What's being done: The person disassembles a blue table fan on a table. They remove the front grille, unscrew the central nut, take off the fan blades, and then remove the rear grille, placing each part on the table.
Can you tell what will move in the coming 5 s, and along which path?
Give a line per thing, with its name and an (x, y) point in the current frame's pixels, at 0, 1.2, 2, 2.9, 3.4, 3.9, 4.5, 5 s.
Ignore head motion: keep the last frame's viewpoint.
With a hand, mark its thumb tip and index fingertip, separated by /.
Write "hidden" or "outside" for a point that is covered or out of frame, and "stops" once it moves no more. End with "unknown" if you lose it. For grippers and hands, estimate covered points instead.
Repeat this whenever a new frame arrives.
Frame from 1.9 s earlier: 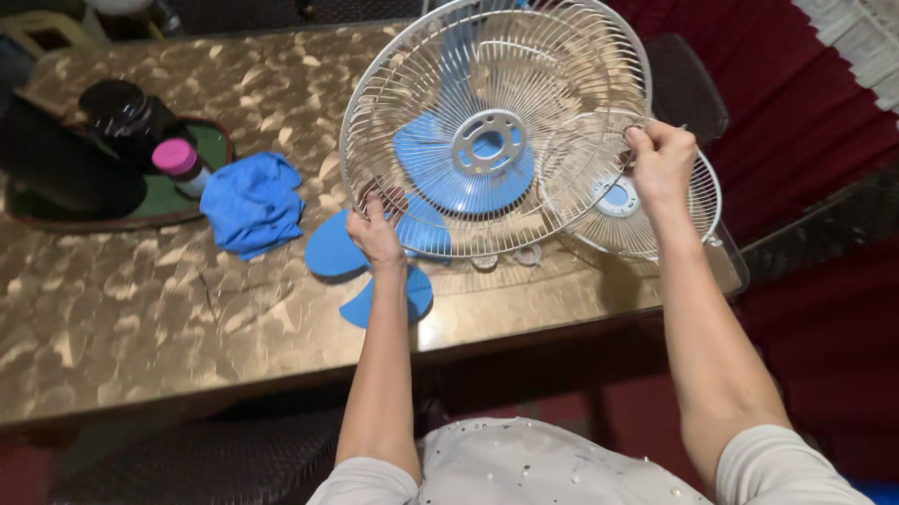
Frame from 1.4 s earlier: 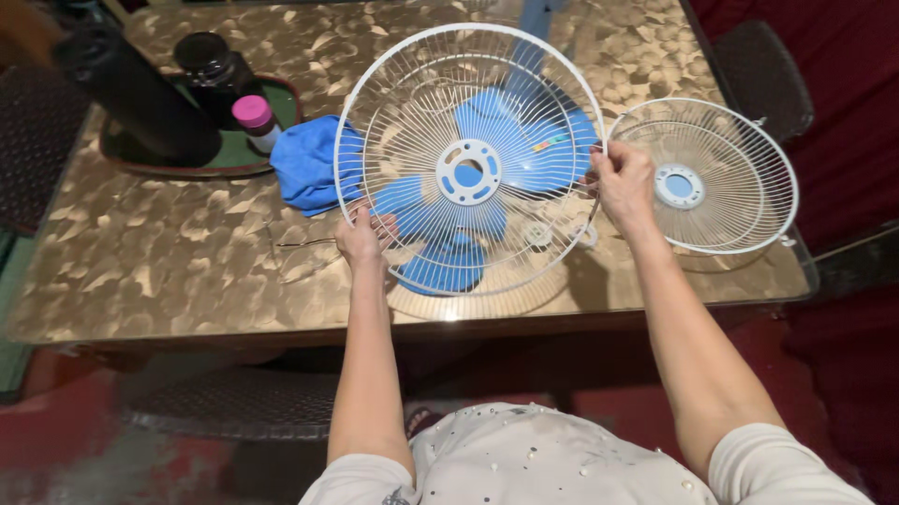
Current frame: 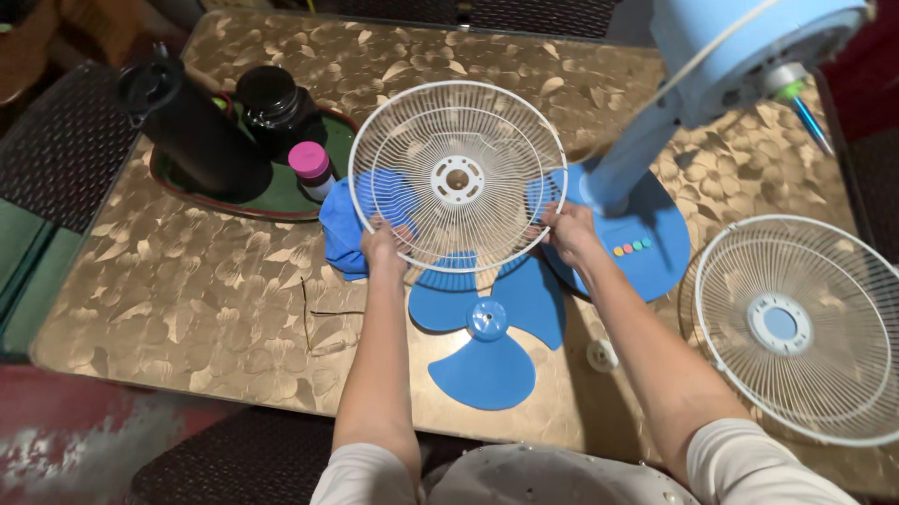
white wire rear fan grille with open hub: (457, 180) (454, 174) (448, 175) (447, 177) (455, 174) (463, 166) (516, 166) (852, 188)
left hand: (387, 220)/(382, 216) (426, 228)/(388, 208) (469, 246)/(468, 250) (448, 231)/(452, 224) (451, 228)/(437, 204) (375, 186)/(320, 165) (333, 141)/(346, 114) (626, 171)/(634, 107)
right hand: (544, 215)/(543, 208) (524, 211)/(529, 207) (478, 240)/(488, 246) (499, 222)/(503, 218) (514, 219)/(515, 224) (537, 211)/(538, 201) (699, 219)/(669, 207) outside

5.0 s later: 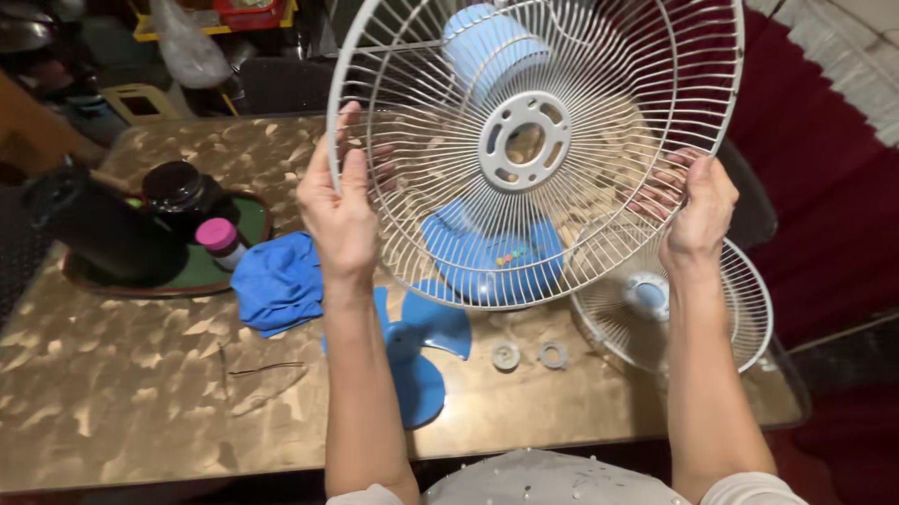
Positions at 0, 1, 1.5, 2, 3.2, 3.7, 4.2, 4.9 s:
white wire rear fan grille with open hub: (524, 140) (543, 117) (538, 99) (533, 103) (511, 125) (495, 159) (507, 146) (518, 98)
white plastic ring nut: (552, 355) (552, 355) (552, 355) (552, 355) (552, 355) (552, 355) (565, 310) (593, 213)
left hand: (356, 146)/(349, 105) (432, 137)/(425, 105) (429, 108)/(430, 83) (426, 130)/(432, 85) (422, 127)/(423, 87) (419, 133)/(425, 114) (420, 119)/(419, 94) (420, 124)/(422, 84)
right hand: (707, 155)/(668, 157) (676, 100)/(636, 103) (668, 94)/(639, 94) (656, 99)/(629, 99) (544, 205)/(546, 187) (531, 305)/(528, 298) (544, 365)/(544, 337) (581, 222)/(595, 198)

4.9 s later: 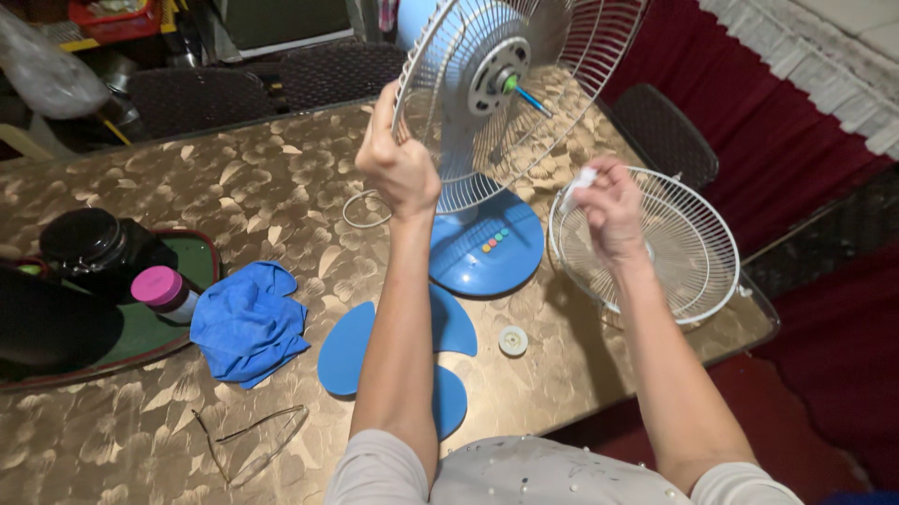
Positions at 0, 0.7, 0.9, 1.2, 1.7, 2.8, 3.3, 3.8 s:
white wire rear fan grille with open hub: (499, 77) (501, 65) (500, 65) (501, 64) (498, 62) stops
white plastic ring nut: (582, 182) (561, 119) (547, 113) (530, 106) (509, 74) (507, 74) stops
left hand: (393, 123)/(391, 79) (398, 130)/(397, 77) (399, 124)/(394, 77) (399, 119)/(395, 77) (404, 124)/(401, 77) (401, 133)/(396, 86) (402, 140)/(396, 86) (399, 142)/(393, 86)
right hand: (574, 194)/(583, 167) (556, 131)/(580, 117) (532, 130)/(561, 90) (512, 120)/(530, 94) (489, 95)/(520, 60) (498, 89)/(520, 62) (492, 86)/(516, 65) (494, 68)/(501, 81)

